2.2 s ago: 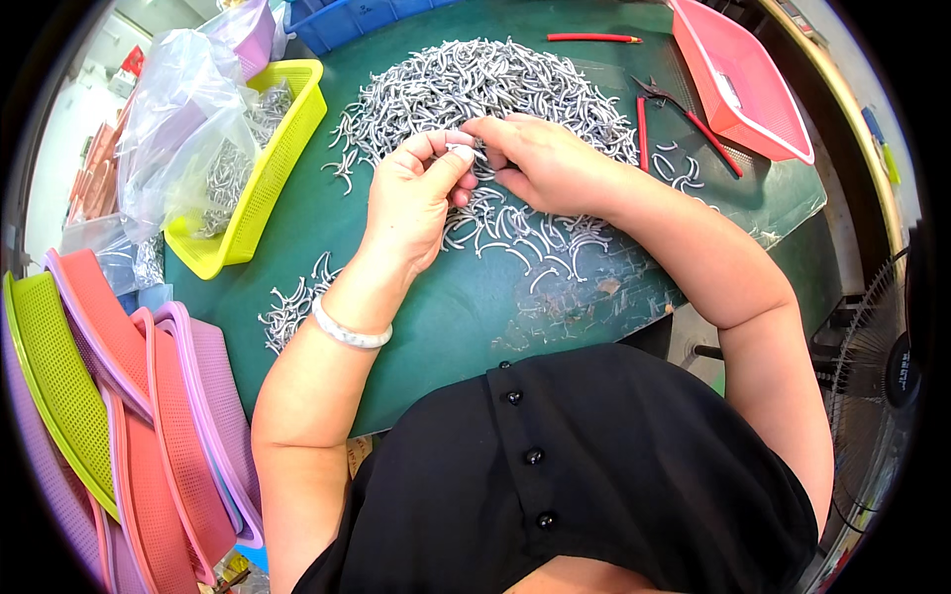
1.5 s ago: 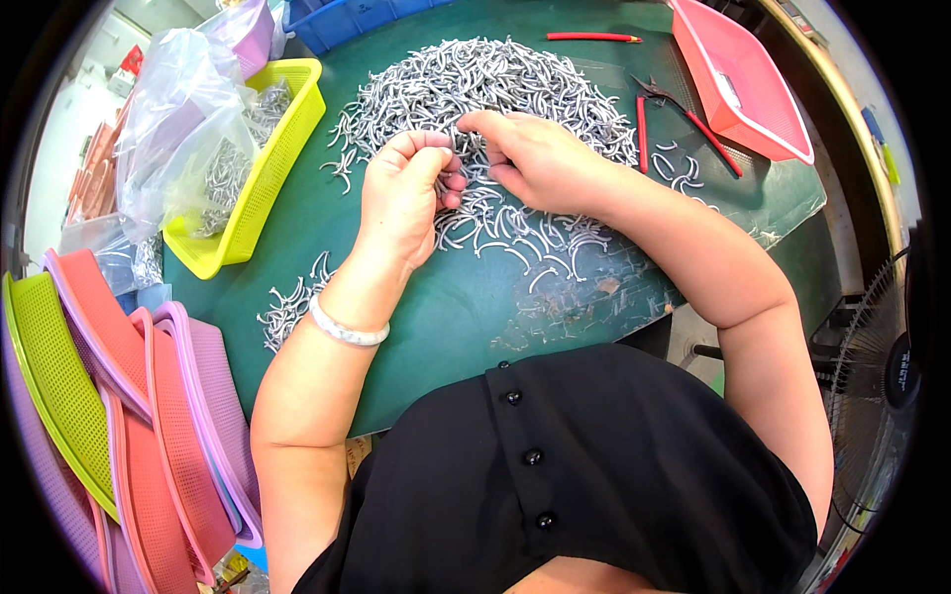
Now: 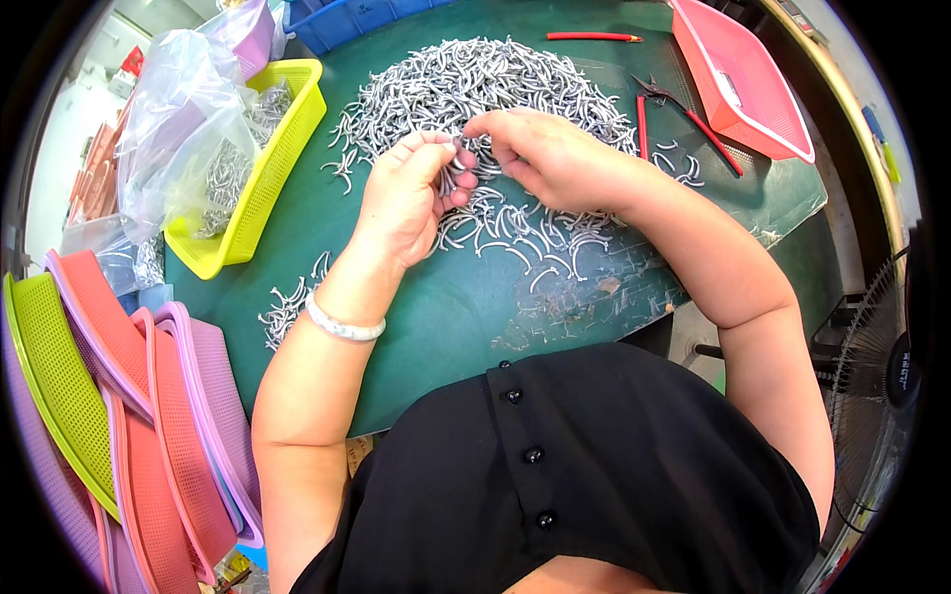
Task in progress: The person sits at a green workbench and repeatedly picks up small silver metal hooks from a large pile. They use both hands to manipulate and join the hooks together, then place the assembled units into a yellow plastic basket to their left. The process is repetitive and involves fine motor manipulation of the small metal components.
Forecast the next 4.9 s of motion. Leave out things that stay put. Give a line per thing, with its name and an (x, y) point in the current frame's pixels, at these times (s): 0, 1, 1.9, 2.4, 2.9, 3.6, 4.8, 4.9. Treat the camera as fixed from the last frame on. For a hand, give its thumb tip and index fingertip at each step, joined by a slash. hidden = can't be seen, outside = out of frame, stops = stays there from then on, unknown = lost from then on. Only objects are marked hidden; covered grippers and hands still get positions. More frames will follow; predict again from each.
bunch of small curved silver metal hooks: (447, 175) (449, 188) (446, 185) (448, 197) (447, 192) (443, 174) (452, 196) (452, 196)
left hand: (453, 143)/(456, 144) (465, 144)/(464, 151) (459, 152)/(460, 148) (474, 157)/(475, 167) (465, 148)/(472, 159) (441, 158)/(451, 138) (476, 153)/(477, 152) (477, 153)/(476, 153)
right hand: (511, 162)/(474, 127) (506, 197)/(471, 140) (512, 162)/(479, 120) (513, 149)/(477, 106) (520, 191)/(494, 168) (519, 176)/(478, 140) (529, 201)/(496, 166) (532, 202)/(506, 173)

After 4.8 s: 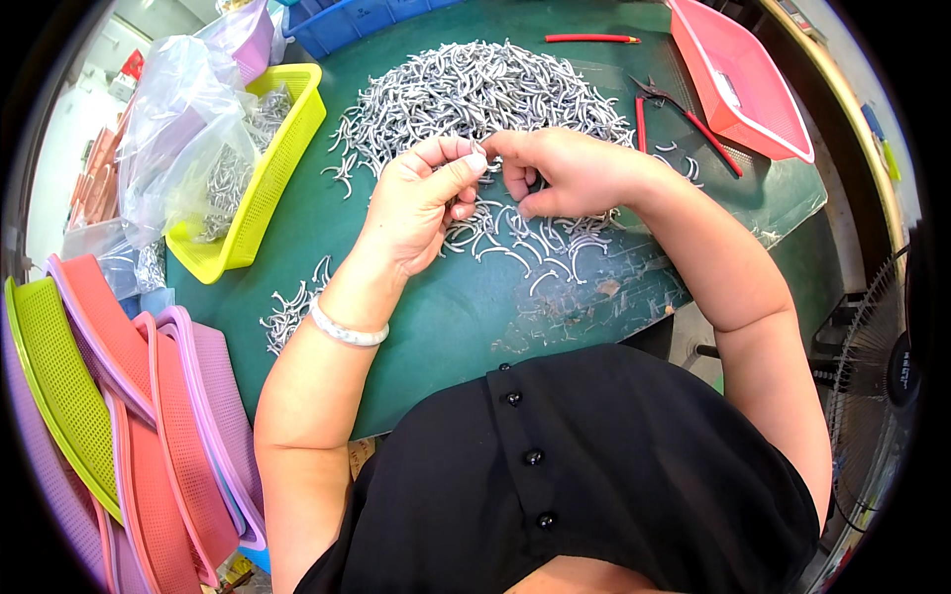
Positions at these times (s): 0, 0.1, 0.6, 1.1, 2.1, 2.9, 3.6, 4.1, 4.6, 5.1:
left hand: (475, 157)/(476, 156) (475, 157)/(475, 157) (472, 159)/(472, 155) (481, 171)/(483, 167) (485, 172)/(489, 173) (490, 194)/(486, 187) (495, 196)/(489, 194) (483, 171)/(492, 183) (479, 175)/(488, 185) (454, 161)/(456, 156)
right hand: (528, 205)/(495, 170) (531, 205)/(505, 177) (532, 211)/(513, 192) (519, 185)/(479, 150) (524, 181)/(490, 163) (517, 176)/(479, 150) (529, 177)/(489, 156) (517, 168)/(478, 138) (512, 169)/(471, 131) (510, 179)/(471, 152)

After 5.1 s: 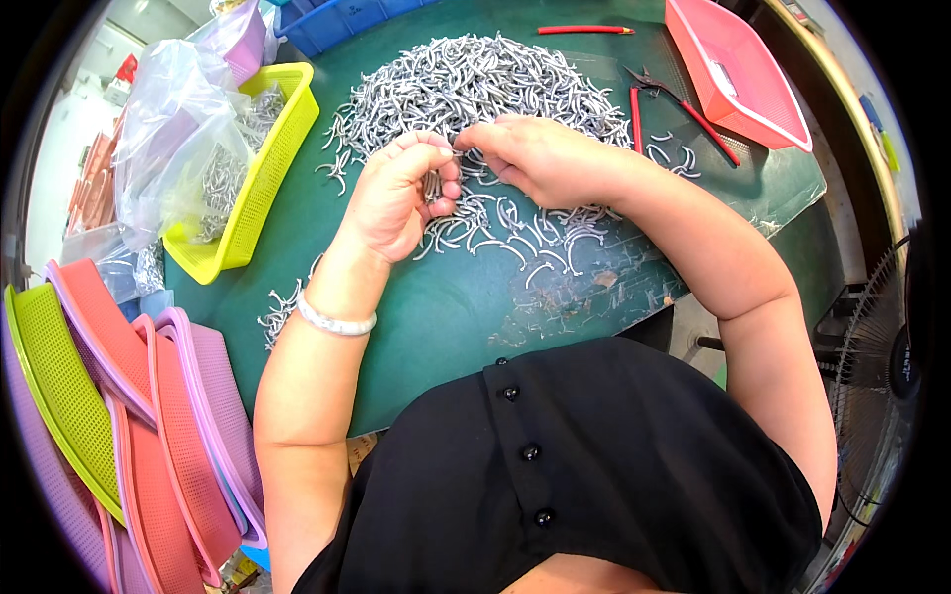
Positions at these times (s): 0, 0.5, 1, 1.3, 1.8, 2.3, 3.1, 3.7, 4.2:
left hand: (448, 155)/(450, 149) (481, 174)/(473, 163) (457, 158)/(456, 155) (476, 165)/(469, 158) (471, 150)/(465, 150) (467, 145)/(463, 143) (438, 142)/(440, 137) (461, 148)/(461, 142) (462, 149)/(460, 140)
right hand: (506, 171)/(465, 145) (508, 149)/(468, 113) (492, 158)/(448, 131) (501, 155)/(455, 104) (498, 157)/(451, 90) (497, 152)/(459, 87) (501, 147)/(463, 110) (507, 146)/(468, 107) (509, 132)/(477, 100)

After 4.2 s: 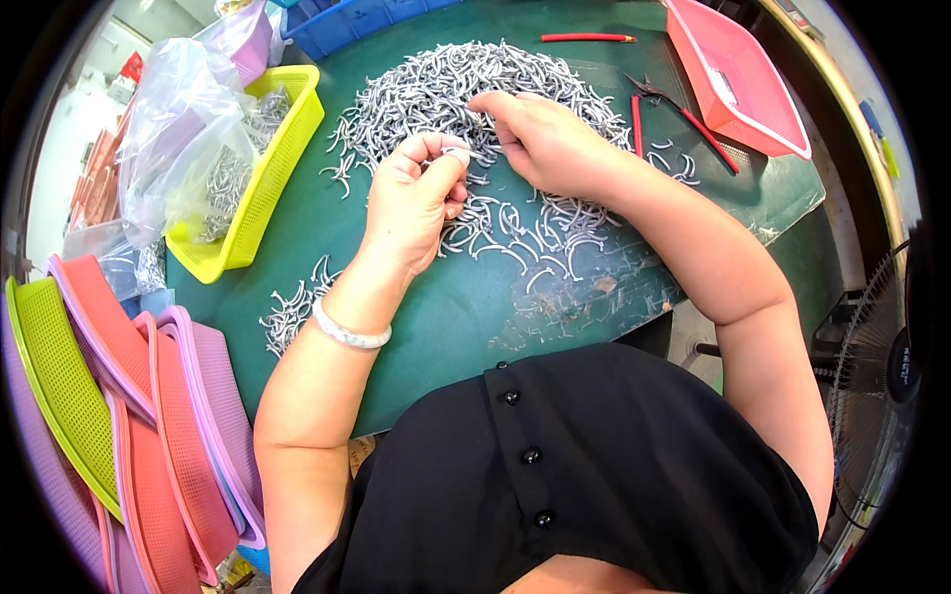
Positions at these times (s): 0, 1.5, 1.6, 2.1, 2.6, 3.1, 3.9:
curved silver metal hook: (456, 150) (667, 152) stops
curved silver metal hook: hidden hidden hidden hidden (483, 144) (463, 148) hidden
left hand: (465, 155)/(463, 145) (660, 148)/(653, 142) (663, 138)/(655, 133) (414, 97)/(419, 91) (475, 149)/(478, 146) (458, 147)/(468, 141) (435, 149)/(432, 143)
right hand: (511, 139)/(480, 106) (477, 186)/(454, 167) (485, 181)/(461, 164) (497, 126)/(476, 98) (496, 144)/(470, 111) (503, 191)/(494, 170) (490, 174)/(458, 142)

